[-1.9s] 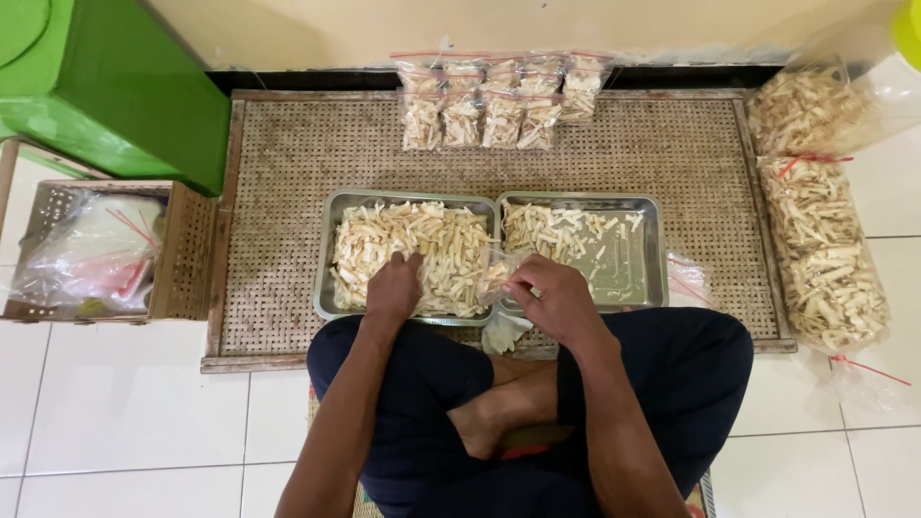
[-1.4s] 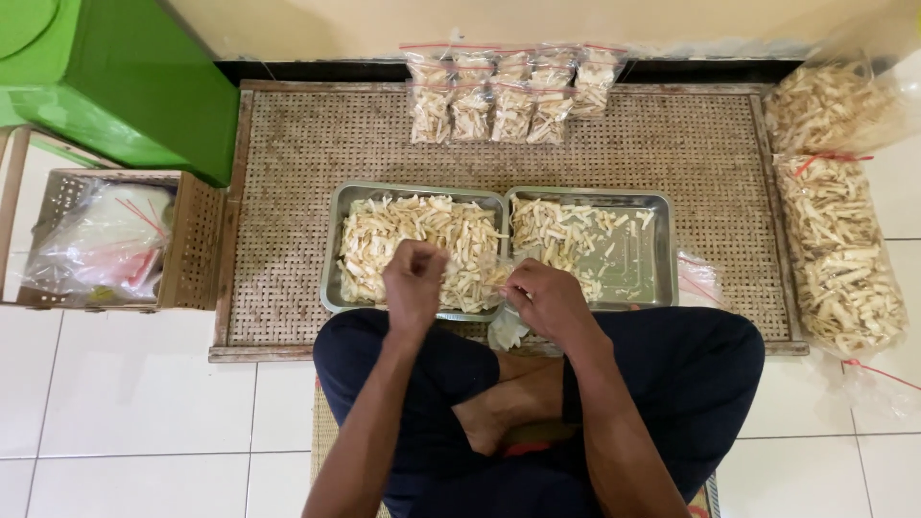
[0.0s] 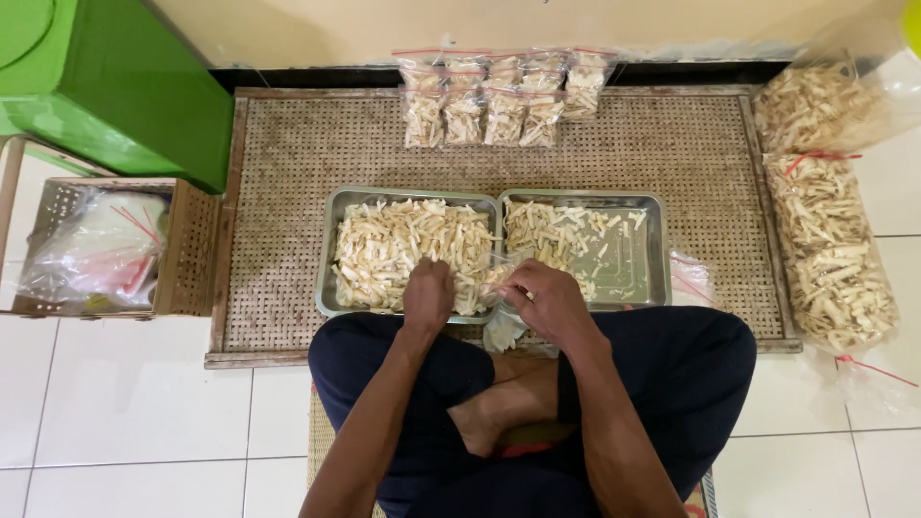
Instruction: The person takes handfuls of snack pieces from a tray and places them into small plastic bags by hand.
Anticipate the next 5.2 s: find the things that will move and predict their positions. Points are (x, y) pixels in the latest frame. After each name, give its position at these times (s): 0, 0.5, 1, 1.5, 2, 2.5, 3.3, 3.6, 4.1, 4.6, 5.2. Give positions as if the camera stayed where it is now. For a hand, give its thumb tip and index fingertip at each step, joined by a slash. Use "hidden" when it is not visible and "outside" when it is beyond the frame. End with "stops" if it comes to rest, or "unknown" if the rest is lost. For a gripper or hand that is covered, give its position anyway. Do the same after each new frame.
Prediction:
small clear plastic bag of snack pieces: (494, 282) (478, 284) (479, 285) (488, 284) (477, 288) (480, 289) (495, 284) (490, 285) (474, 291) (473, 297) (480, 293)
left hand: (450, 278)/(443, 278) (466, 275)/(465, 269) (452, 278)/(443, 267) (437, 290)/(438, 283) (439, 262)/(436, 263) (477, 274)/(474, 275) (429, 294)/(430, 286) (429, 280)/(426, 280) (461, 285)/(466, 280) (465, 292)/(464, 284) (434, 281)/(427, 273)
right hand: (502, 288)/(509, 298) (486, 297)/(498, 306) (493, 295)/(502, 304) (497, 296)/(503, 303) (491, 295)/(498, 303) (491, 295)/(499, 303) (500, 291)/(505, 299) (500, 290)/(503, 299) (479, 302)/(487, 311) (472, 307)/(478, 315) (489, 297)/(495, 305)

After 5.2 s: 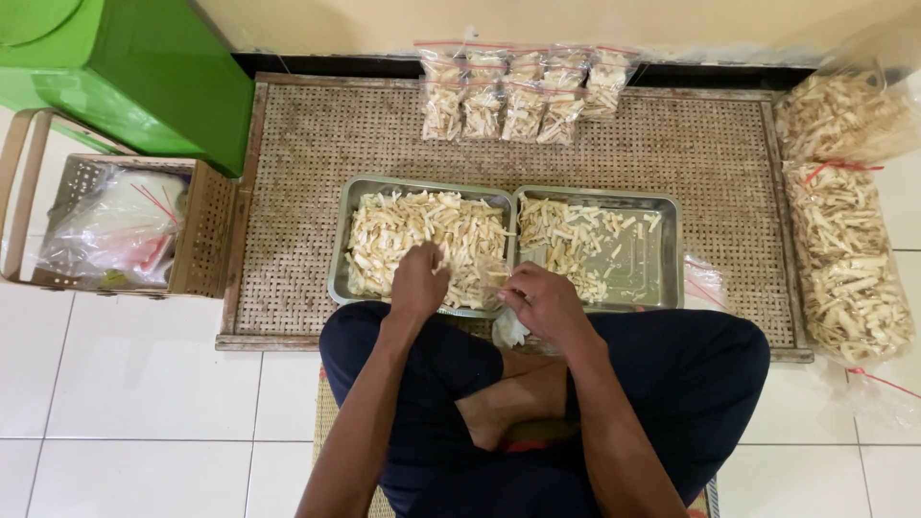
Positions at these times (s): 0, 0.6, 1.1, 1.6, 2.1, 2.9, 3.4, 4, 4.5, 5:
left hand: (445, 272)/(439, 264) (441, 274)/(445, 262) (425, 257)/(423, 248) (440, 259)/(440, 253) (469, 273)/(469, 275) (480, 275)/(466, 273) (466, 272)/(477, 261) (476, 285)/(499, 278) (462, 286)/(467, 294) (466, 266)/(459, 262)
right hand: (502, 291)/(507, 300) (506, 291)/(510, 298) (501, 293)/(507, 300) (491, 299)/(499, 305) (490, 296)/(500, 303) (492, 296)/(497, 302) (494, 288)/(497, 299) (496, 293)/(493, 287) (502, 289)/(501, 296) (502, 293)/(496, 299)

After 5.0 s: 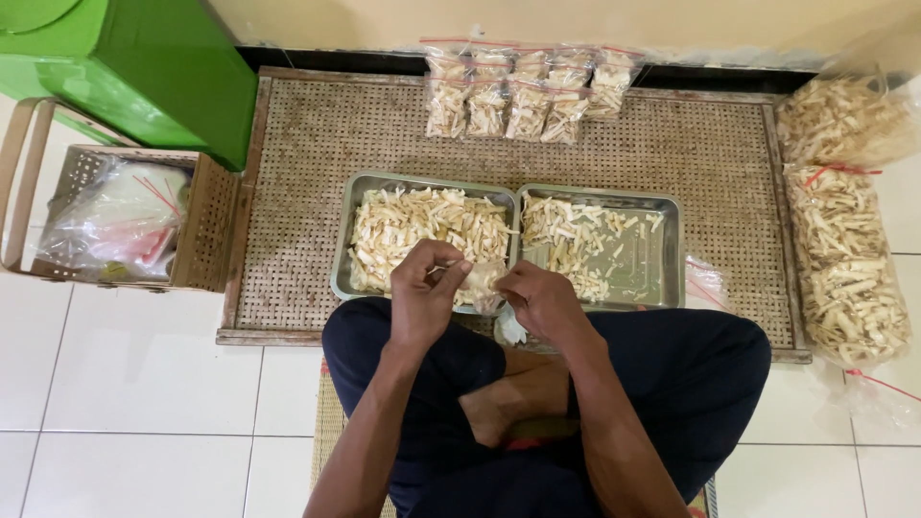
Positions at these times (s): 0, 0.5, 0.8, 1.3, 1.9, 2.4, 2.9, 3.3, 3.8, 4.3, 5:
small clear plastic bag of snack pieces: (482, 285) (489, 283) (488, 284) (491, 291) (501, 286) (501, 283) (490, 284) (492, 284) (499, 285) (508, 280) (491, 287)
left hand: (470, 263)/(463, 259) (490, 278)/(480, 288) (503, 304)/(484, 296) (481, 304)/(473, 302) (433, 280)/(429, 265) (426, 270)/(423, 270) (462, 277)/(467, 269) (495, 287)/(486, 266) (441, 280)/(433, 267) (453, 256)/(449, 252) (456, 275)/(458, 270)
right hand: (504, 291)/(498, 297) (501, 292)/(500, 302) (509, 287)/(502, 296) (508, 296)/(499, 299) (510, 298)/(520, 304) (508, 299)/(517, 303) (503, 295)/(511, 302) (499, 300)/(510, 306) (508, 296)/(517, 303) (516, 297)/(524, 303) (503, 298)/(511, 307)

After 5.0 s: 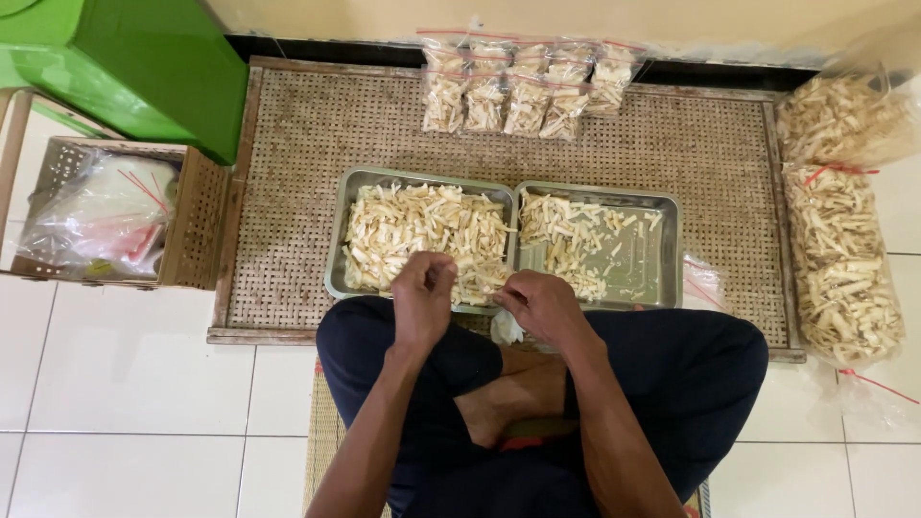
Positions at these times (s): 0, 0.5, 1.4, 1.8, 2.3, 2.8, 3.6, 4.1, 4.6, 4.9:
small clear plastic bag of snack pieces: (486, 282) (491, 288) (501, 281) (503, 279) (502, 280) (499, 286) (509, 282) (512, 282) (510, 280) (502, 281)
left hand: (452, 269)/(453, 265) (487, 284)/(482, 282) (466, 268)/(456, 245) (453, 259)/(450, 250) (452, 256)/(451, 256) (489, 283)/(493, 277) (461, 275)/(462, 242) (460, 262)/(457, 253) (446, 259)/(446, 255) (453, 269)/(451, 263)
right hand: (498, 294)/(506, 302) (496, 297)/(508, 305) (506, 297)/(515, 302) (510, 297)/(518, 302) (509, 294)/(519, 303) (500, 294)/(510, 301) (513, 296)/(522, 299) (516, 294)/(527, 301) (516, 292)/(524, 300) (509, 294)/(516, 300)

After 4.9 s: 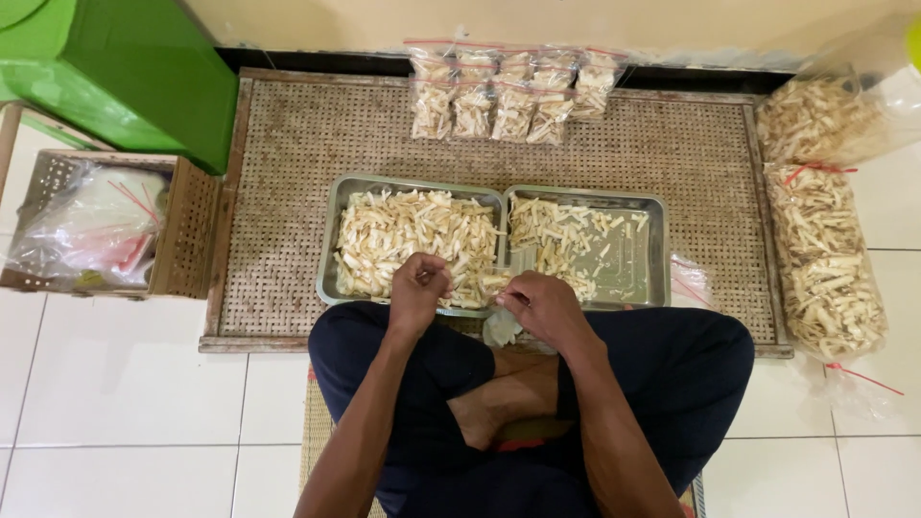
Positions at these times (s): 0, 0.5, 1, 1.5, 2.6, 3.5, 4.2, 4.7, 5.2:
small clear plastic bag of snack pieces: (494, 285) (482, 292) (491, 279) (485, 284) (487, 290) (485, 277) (517, 265) (519, 265) (490, 276)
left hand: (445, 275)/(443, 268) (471, 291)/(469, 278) (517, 319)/(483, 249) (505, 306)/(495, 253) (504, 301)/(504, 265) (493, 293)/(473, 253) (446, 274)/(436, 256) (438, 262)/(431, 258) (444, 268)/(444, 269)
right hand: (500, 298)/(508, 303) (486, 307)/(497, 311) (499, 289)/(504, 294) (503, 308)/(493, 282) (510, 289)/(493, 277) (503, 287)/(495, 283) (527, 277)/(514, 277) (527, 284)/(515, 282) (505, 285)/(496, 285)

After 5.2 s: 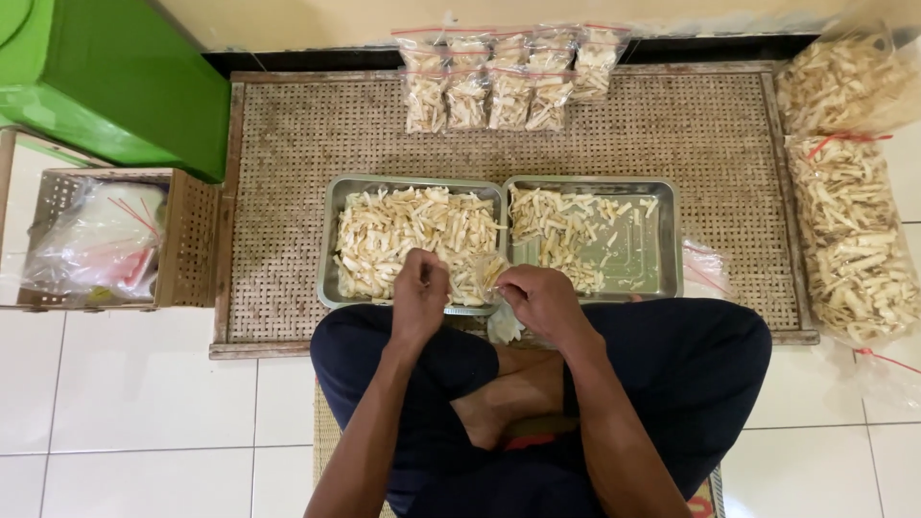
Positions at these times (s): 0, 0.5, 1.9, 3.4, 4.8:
left hand: (442, 269)/(442, 271) (477, 280)/(477, 278) (479, 267)/(470, 268) (457, 269)/(454, 272) (493, 277)/(504, 259)

